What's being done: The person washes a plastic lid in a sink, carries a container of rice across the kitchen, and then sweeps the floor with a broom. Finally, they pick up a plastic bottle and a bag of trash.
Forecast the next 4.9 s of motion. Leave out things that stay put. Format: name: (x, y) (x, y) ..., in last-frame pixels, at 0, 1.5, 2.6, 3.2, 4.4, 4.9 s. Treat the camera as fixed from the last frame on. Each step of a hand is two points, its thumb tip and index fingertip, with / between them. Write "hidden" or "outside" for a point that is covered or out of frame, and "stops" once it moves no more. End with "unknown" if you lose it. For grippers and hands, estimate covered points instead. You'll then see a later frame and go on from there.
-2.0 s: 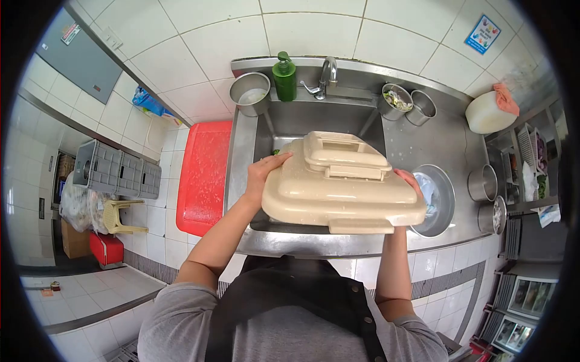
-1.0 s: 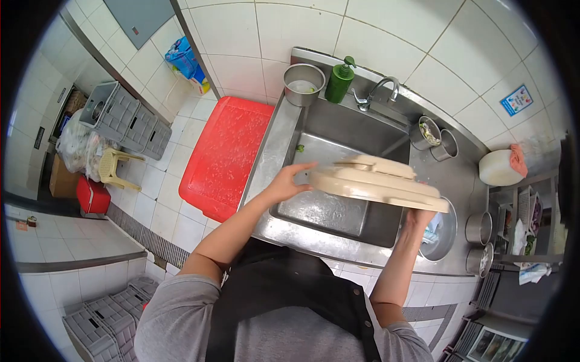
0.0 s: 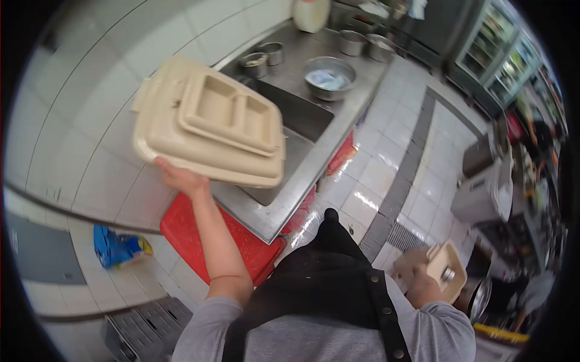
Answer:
beige plastic lid: (212, 125) (455, 170) (420, 269) outside hidden hidden
left hand: (156, 160)/(163, 145) (282, 117)/(274, 115) (433, 232)/(430, 230) (463, 360)/(460, 361) (351, 245)/(342, 244) (364, 268)/(355, 268)
right hand: (404, 253)/(404, 251) (402, 273)/(402, 272) (324, 339)/(322, 339) outside unknown

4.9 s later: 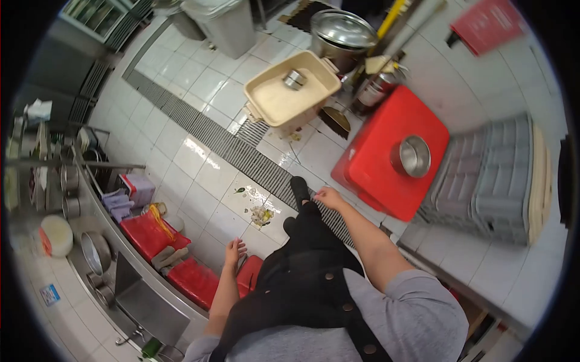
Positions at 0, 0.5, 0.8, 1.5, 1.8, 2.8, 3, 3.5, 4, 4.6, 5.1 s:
beige rice container: (292, 91) (286, 88) (287, 90) (291, 129) (295, 158) (308, 207) (313, 212) (352, 241) (381, 268) (387, 276) (379, 272)
left hand: (238, 238)/(243, 241) (269, 319)/(273, 322) (308, 324)/(304, 326) (245, 275)/(245, 274) (240, 240)/(241, 242) (253, 185)/(251, 186) (261, 187)/(258, 187) (330, 217)/(323, 215) (372, 251)/(363, 251) (418, 246)/(412, 241) (416, 241)/(407, 238)
right hand: (314, 197)/(319, 194) (277, 121)/(278, 126) (280, 122)/(280, 122) (297, 169)/(298, 167) (311, 200)/(312, 196) (354, 217)/(356, 215) (358, 227)/(360, 225) (390, 258)/(392, 258) (416, 273)/(419, 273) (399, 304)/(395, 308) (395, 302)/(393, 305)

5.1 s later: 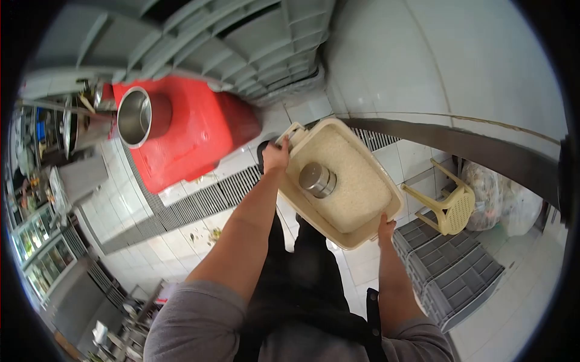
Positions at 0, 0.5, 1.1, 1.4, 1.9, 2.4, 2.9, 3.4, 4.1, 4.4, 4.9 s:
beige rice container: (340, 183) (334, 186) (308, 177) (298, 174) (307, 156) (316, 147) (308, 156) stops
broom with metal handle: (96, 96) (96, 96) (96, 96) (96, 96) (96, 96) (96, 96) (96, 96) (96, 96) (96, 96) (96, 96) (74, 143)
left hand: (288, 137)/(277, 146) (287, 132)/(280, 147) (299, 99)/(280, 112) (265, 103)/(251, 117) (257, 119)/(252, 111) (258, 148)/(251, 130) (231, 331)/(236, 330) (266, 333)/(280, 331) (190, 309)/(195, 309) (145, 299)/(149, 298) (99, 265)/(101, 262)
right hand: (382, 213)/(388, 214) (376, 222)/(379, 221) (323, 231)/(322, 233) (329, 223)/(332, 224) (344, 203)/(347, 205) (336, 211)/(353, 206) (434, 227)/(437, 217) (189, 249)/(189, 234) (90, 175)/(90, 163) (29, 111)/(34, 95) unknown

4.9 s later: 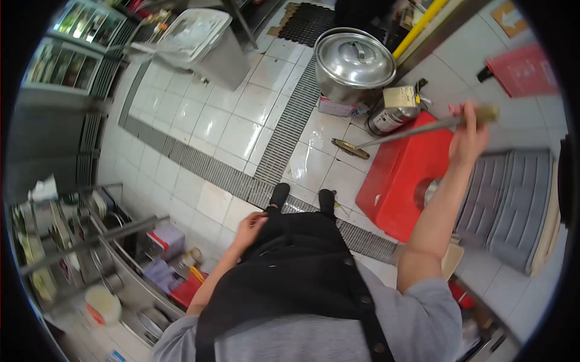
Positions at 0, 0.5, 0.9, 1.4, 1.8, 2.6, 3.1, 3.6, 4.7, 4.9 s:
broom with metal handle: (412, 132) (365, 223) (323, 207) (315, 246) (286, 271) (255, 251) (243, 212) (267, 277) (265, 253) (252, 263)
left hand: (264, 221)/(264, 216) (368, 212)/(359, 207) (329, 206)/(325, 204) (320, 259)/(319, 253) (296, 279)/(297, 276) (247, 274)/(246, 263) (240, 236)/(238, 230) (264, 299)/(264, 294) (277, 292)/(280, 286) (270, 308)/(271, 299)
right hand: (469, 102)/(466, 102) (366, 318)/(363, 312) (305, 256)/(306, 266) (288, 318)/(285, 326) (256, 357)/(252, 359) (187, 304)/(185, 311) (184, 283)/(183, 291) (198, 350)/(193, 351) (247, 348)/(239, 353) (224, 361)/outside

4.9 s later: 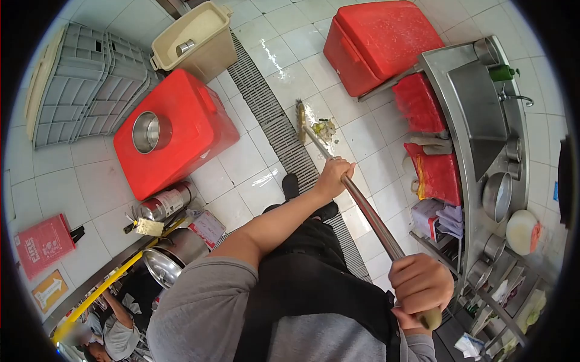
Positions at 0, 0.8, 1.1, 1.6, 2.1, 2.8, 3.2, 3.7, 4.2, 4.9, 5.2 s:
broom with metal handle: (351, 186) (335, 180) (332, 188) (380, 172) (384, 205) (425, 220) (419, 276) (423, 294) (423, 185) (422, 263) (412, 225)
pile of food scraps: (324, 130) (324, 130) (324, 130) (340, 131) (364, 162) (369, 211) stops
left hand: (354, 166)/(344, 175) (340, 170)/(331, 173) (332, 168)/(323, 174) (374, 155)/(365, 160) (379, 198)/(370, 196) (410, 200)/(407, 198) (403, 264)/(400, 261) (408, 284)/(406, 279) (411, 167)/(414, 164) (402, 255)/(401, 249) (403, 203)/(405, 201)
right hand: (394, 300)/(413, 297) (368, 253)/(386, 254) (367, 282)/(384, 283) (420, 259)/(433, 265) (413, 265)/(422, 272) (430, 275)/(432, 278) (425, 314)/(424, 318) (421, 338)/(415, 342) (429, 208)/(427, 212) (435, 305)/(424, 312) (409, 255)/(406, 262)

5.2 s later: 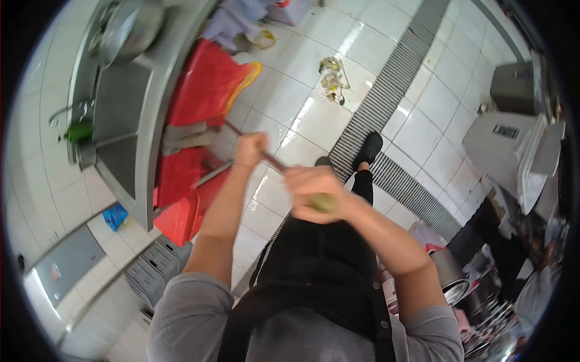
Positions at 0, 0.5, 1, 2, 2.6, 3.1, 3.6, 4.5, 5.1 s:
broom with metal handle: (267, 157) (291, 132) (401, 165) (459, 25) outside hidden outside outside hidden
clear plastic bottle with yellow label: (261, 38) (261, 38) (261, 38) (261, 38) (261, 38) (261, 38) (261, 38) outside hidden
pile of food scraps: (333, 79) (333, 79) (333, 79) (333, 79) outside hidden (348, 21) stops
left hand: (264, 145)/(260, 147) (270, 120)/(266, 123) (389, 151)/(378, 160) (416, 46)/(412, 50) (425, 6)/(425, 10) (377, 2)/outside (267, 21)/(260, 24) unknown
right hand: (296, 206)/(312, 203) (325, 151)/(332, 151) (461, 253)/(466, 263) unknown

